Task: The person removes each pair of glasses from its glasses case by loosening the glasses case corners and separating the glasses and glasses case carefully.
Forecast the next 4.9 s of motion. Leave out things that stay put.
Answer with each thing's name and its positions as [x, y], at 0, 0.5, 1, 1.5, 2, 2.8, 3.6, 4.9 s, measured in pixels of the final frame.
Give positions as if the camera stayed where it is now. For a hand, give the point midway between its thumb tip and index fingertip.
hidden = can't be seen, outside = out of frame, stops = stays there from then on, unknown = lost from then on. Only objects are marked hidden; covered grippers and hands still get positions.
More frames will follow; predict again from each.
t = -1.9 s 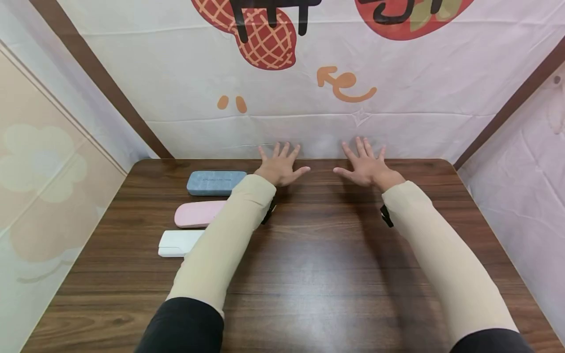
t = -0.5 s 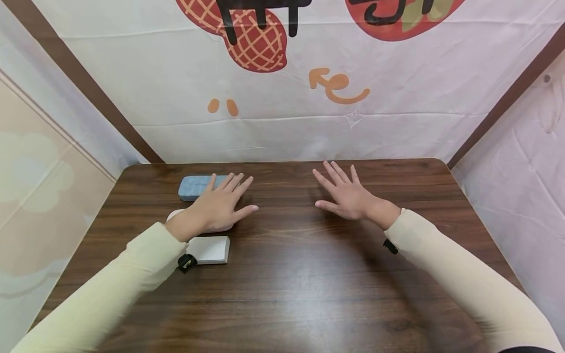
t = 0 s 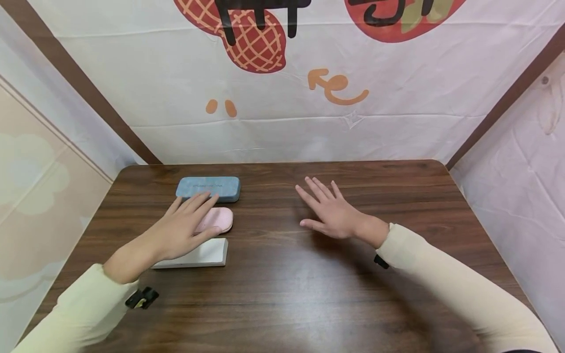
white glasses case: [194, 255] [194, 255] [194, 255] [194, 255] [194, 255] [195, 246] [196, 246] [213, 240]
left hand: [209, 212] [171, 229] [150, 248] [154, 253] [155, 253] [156, 252] [156, 253] [170, 249]

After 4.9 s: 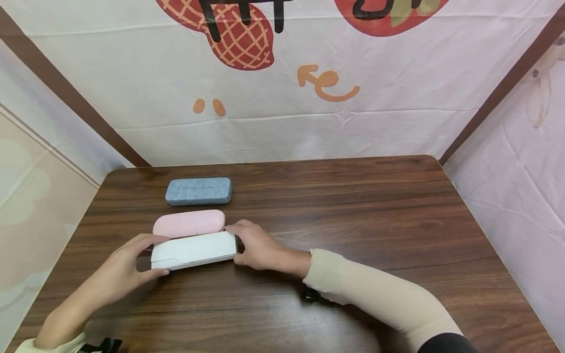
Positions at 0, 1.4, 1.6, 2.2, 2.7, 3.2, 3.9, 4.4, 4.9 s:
white glasses case: [193, 250] [266, 222] [276, 219] [299, 213] [308, 212] stops
left hand: [159, 255] [231, 226] [241, 222] [264, 215] [275, 214] stops
right hand: [220, 240] [286, 215] [295, 212] [316, 208] [324, 208] [324, 210] [317, 211] stops

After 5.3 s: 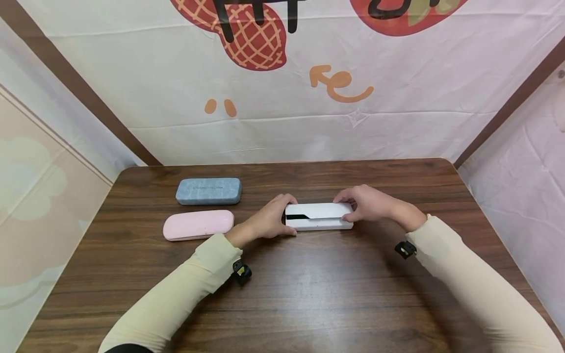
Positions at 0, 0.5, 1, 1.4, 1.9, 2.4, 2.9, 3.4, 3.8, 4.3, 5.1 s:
right hand: [326, 211] [327, 205] [326, 196] [326, 193] [325, 193] [325, 191] [332, 185] [315, 196] [305, 205] [304, 211] [305, 213]

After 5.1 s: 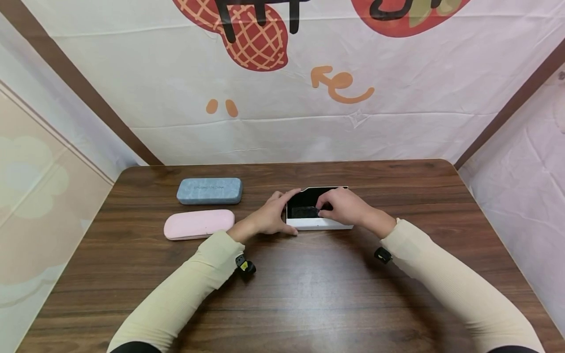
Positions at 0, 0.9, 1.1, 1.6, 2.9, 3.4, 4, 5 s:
white glasses case: [315, 218] [316, 217] [316, 216] [319, 217] [320, 221] [314, 200] [317, 208] [319, 209]
tortoiseshell sunglasses: [315, 212] [315, 208] [315, 206] [318, 202] [320, 206] [321, 217] [311, 244] [297, 261]
right hand: [306, 213] [304, 209] [304, 206] [307, 200] [310, 206] [311, 217] [302, 243] [289, 261]

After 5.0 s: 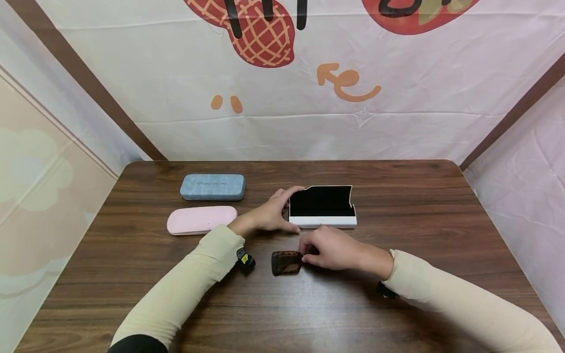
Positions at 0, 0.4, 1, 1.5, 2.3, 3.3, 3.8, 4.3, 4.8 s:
tortoiseshell sunglasses: [300, 260] [298, 260] [294, 262] stops
right hand: [292, 259] [291, 259] [286, 260] [284, 262] [281, 262] [280, 262] [280, 262] [279, 259] [279, 253]

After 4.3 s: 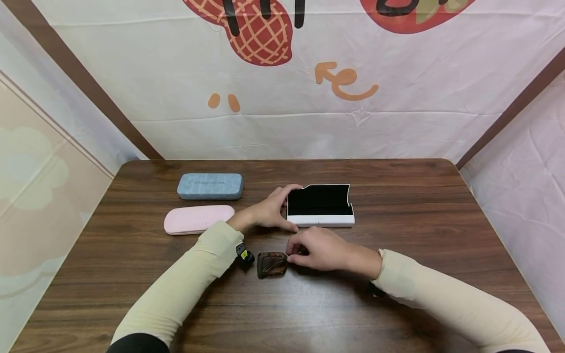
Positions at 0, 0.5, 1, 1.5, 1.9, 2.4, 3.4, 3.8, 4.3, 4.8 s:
right hand: [277, 258] [277, 252] [281, 247] [280, 241] [284, 229] [295, 210] [318, 187] [319, 187] [323, 188] [322, 192]

